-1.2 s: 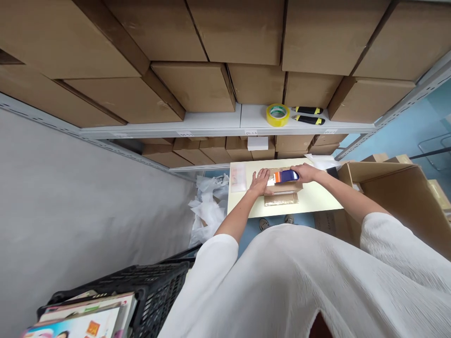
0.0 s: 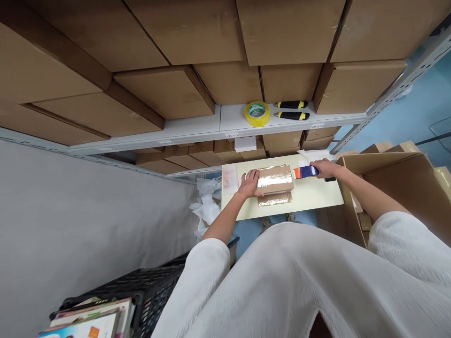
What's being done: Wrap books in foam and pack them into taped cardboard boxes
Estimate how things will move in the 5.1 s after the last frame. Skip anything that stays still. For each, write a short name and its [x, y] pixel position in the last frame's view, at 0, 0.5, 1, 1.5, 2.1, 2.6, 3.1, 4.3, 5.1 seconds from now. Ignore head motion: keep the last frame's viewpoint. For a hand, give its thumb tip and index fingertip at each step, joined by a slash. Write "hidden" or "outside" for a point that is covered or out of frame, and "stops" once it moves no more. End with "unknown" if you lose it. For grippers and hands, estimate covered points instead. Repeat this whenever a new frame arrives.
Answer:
small brown cardboard box: [275, 182] [270, 182] [265, 182] [264, 183] [265, 184] [266, 183] [267, 183] [271, 184] [271, 184]
orange and blue tape dispenser: [307, 172] [303, 173] [302, 174] [305, 175] [303, 176] [296, 175] [300, 174] [225, 120] [225, 119]
left hand: [263, 196]/[261, 170] [293, 193]/[292, 167] [288, 193]/[286, 166] [287, 193]/[286, 167] [288, 195]/[286, 168] [287, 194]/[286, 168] [288, 190]/[280, 166] [257, 190]/[256, 177] [254, 186]/[254, 177]
right hand: [316, 176]/[312, 170] [313, 178]/[309, 171] [310, 180]/[308, 174] [317, 180]/[312, 175] [310, 182]/[308, 176] [303, 180]/[300, 175] [298, 182]/[304, 176] [233, 124]/[234, 118] [260, 155]/[256, 150]

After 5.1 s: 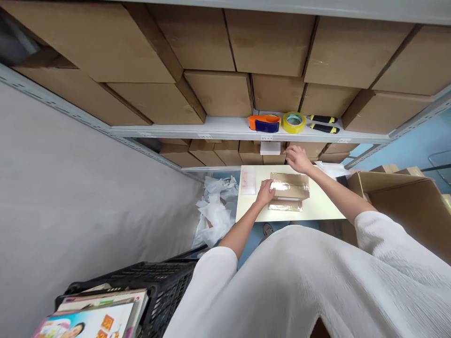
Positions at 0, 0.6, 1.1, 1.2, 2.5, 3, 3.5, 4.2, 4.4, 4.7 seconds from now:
small brown cardboard box: [290, 189] [287, 189] [289, 186] [288, 183] [291, 185] [290, 177] [289, 180] stops
left hand: [273, 189]/[274, 180] [270, 184]/[270, 184] [267, 181]/[270, 178] [267, 178]/[269, 175] [277, 176]/[267, 169] [272, 172]/[265, 169] [273, 186]/[273, 180] [280, 195]/[288, 182] [275, 195]/[277, 175] [274, 194]/[276, 172]
right hand: [288, 159]/[284, 154] [306, 187]/[305, 181] [306, 183]/[305, 180] [307, 181]/[306, 178] [302, 174]/[306, 168] [309, 171]/[310, 170] [306, 179]/[306, 174] [294, 179]/[297, 166] [299, 178]/[299, 165] [310, 181]/[303, 166]

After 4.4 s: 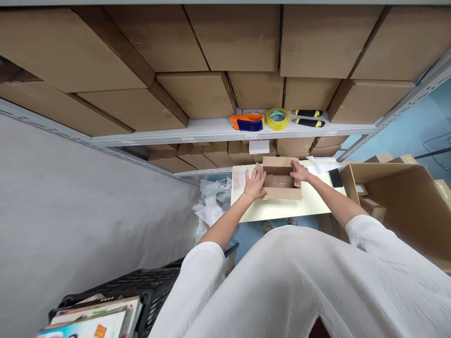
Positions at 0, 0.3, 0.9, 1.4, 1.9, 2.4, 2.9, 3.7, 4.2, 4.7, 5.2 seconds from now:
book wrapped in white foam: [240, 180] [240, 180] [240, 180] [240, 180] [240, 180] [241, 180] [240, 182] [254, 156] [278, 177] [280, 182] [280, 182]
left hand: [266, 193]/[268, 173] [266, 193]/[267, 170] [266, 194]/[269, 169] [257, 179]/[254, 169] [239, 184]/[236, 184] [244, 184]/[235, 181] [243, 185]/[239, 183] [249, 165]/[246, 159] [272, 178]/[274, 172] [262, 168]/[264, 164] [251, 176]/[249, 172]
right hand: [291, 175]/[290, 161] [301, 177]/[294, 163] [296, 190]/[288, 167] [297, 192]/[288, 167] stops

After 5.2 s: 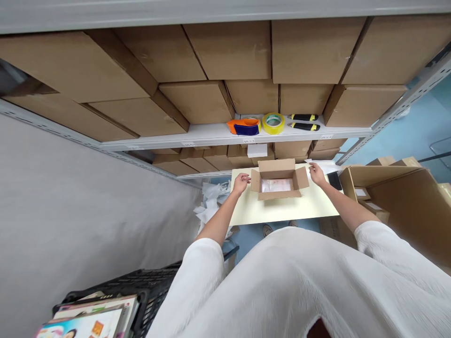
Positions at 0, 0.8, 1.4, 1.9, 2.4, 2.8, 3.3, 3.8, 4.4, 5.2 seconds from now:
orange and blue tape dispenser: [244, 127] [244, 127] [244, 127] [244, 127] [244, 127] [244, 126] [258, 160] [279, 174] stops
left hand: [249, 179]/[248, 175] [255, 195]/[261, 185] [264, 181]/[258, 179] [264, 181]/[260, 181] [266, 181]/[261, 182] [267, 180]/[263, 181] [267, 181]/[262, 182] [261, 177]/[259, 178] [270, 177]/[266, 174] [264, 176]/[256, 171]
right hand: [308, 168]/[306, 164] [295, 178]/[294, 166] [291, 177]/[294, 175] [294, 179]/[293, 175] [272, 143]/[268, 138] [251, 131]/[250, 127] [268, 159]/[263, 156] [287, 173]/[281, 172] [289, 173]/[281, 172] [284, 182]/[283, 176]

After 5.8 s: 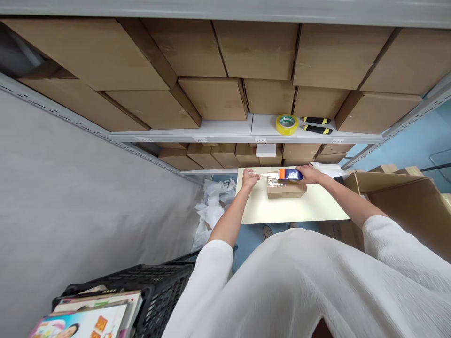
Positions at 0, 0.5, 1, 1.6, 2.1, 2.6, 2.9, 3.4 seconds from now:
orange and blue tape dispenser: [291, 174] [291, 175] [290, 175] [290, 176] [292, 177] [300, 178] [312, 177] [328, 176]
left hand: [261, 177]/[252, 171] [263, 180]/[255, 176] [268, 183]/[262, 180] [267, 184]/[265, 180] [280, 197]/[277, 172] [276, 196]/[275, 173] stops
right hand: [295, 181]/[297, 174] [297, 182]/[296, 174] [297, 182]/[296, 173] [295, 181]/[296, 174] [299, 181]/[292, 170] [305, 182]/[298, 172] [315, 181]/[309, 171] [331, 181]/[325, 171]

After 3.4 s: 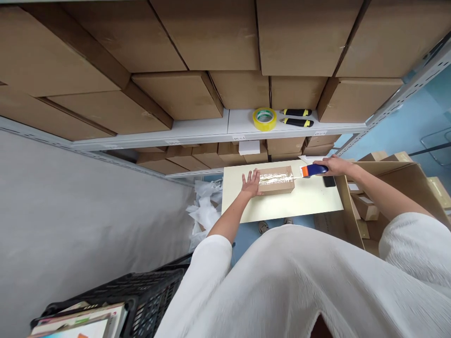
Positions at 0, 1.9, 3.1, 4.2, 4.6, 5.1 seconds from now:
small brown cardboard box: [275, 180] [275, 180] [276, 181] [272, 180] [263, 181] [262, 181]
orange and blue tape dispenser: [314, 170] hidden [232, 123] stops
left hand: [263, 193]/[260, 171] [265, 194]/[261, 171] [262, 188]/[262, 177] [268, 192]/[268, 177] [260, 193]/[259, 179] [284, 187]/[285, 176]

